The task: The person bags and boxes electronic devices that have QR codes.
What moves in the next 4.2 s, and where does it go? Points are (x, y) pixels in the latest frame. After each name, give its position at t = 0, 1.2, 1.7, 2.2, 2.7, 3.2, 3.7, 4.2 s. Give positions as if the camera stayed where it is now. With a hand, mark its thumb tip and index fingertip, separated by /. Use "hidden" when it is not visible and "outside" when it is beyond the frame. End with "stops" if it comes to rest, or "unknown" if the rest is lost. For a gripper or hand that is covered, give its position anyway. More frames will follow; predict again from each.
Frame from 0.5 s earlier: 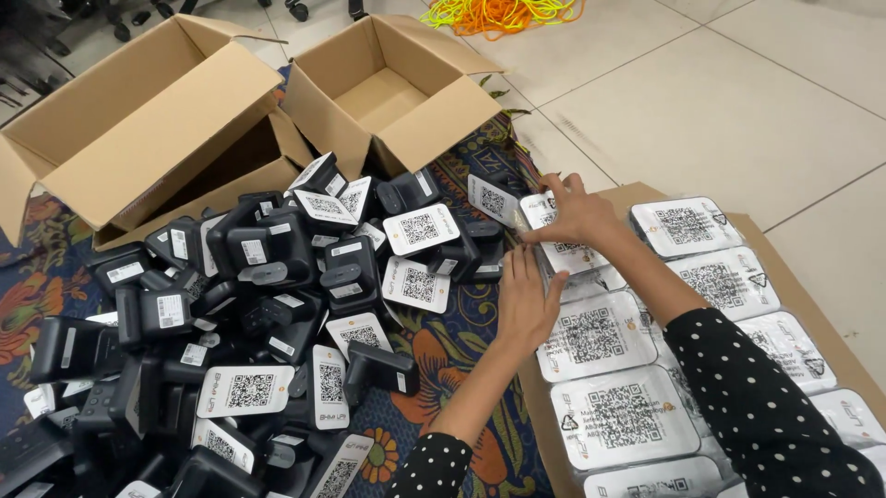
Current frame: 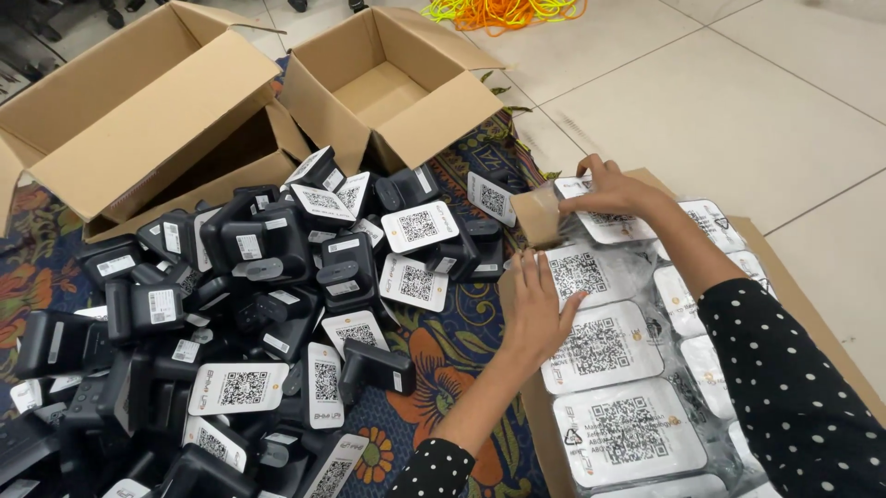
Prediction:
bagged QR code device: (605, 210) (611, 223) (688, 258) (708, 389) (748, 418) (757, 408) (806, 298) (846, 216)
cardboard box filled with bagged devices: (671, 346) (671, 346) (671, 346) (671, 346) (671, 346) (762, 494) (796, 369) (795, 286)
left hand: (583, 293)/(539, 255) (565, 275)/(532, 246) (602, 342)/(565, 295) (601, 434)/(556, 377) (566, 426)/(514, 406) (599, 477)/(582, 452) (622, 348)/(612, 335) (636, 223)/(634, 238)
right hand: (564, 211)/(582, 170) (578, 222)/(606, 173) (669, 238)/(695, 188) (631, 375)/(689, 300) outside outside (643, 489)/(652, 456) (635, 317)/(655, 275)

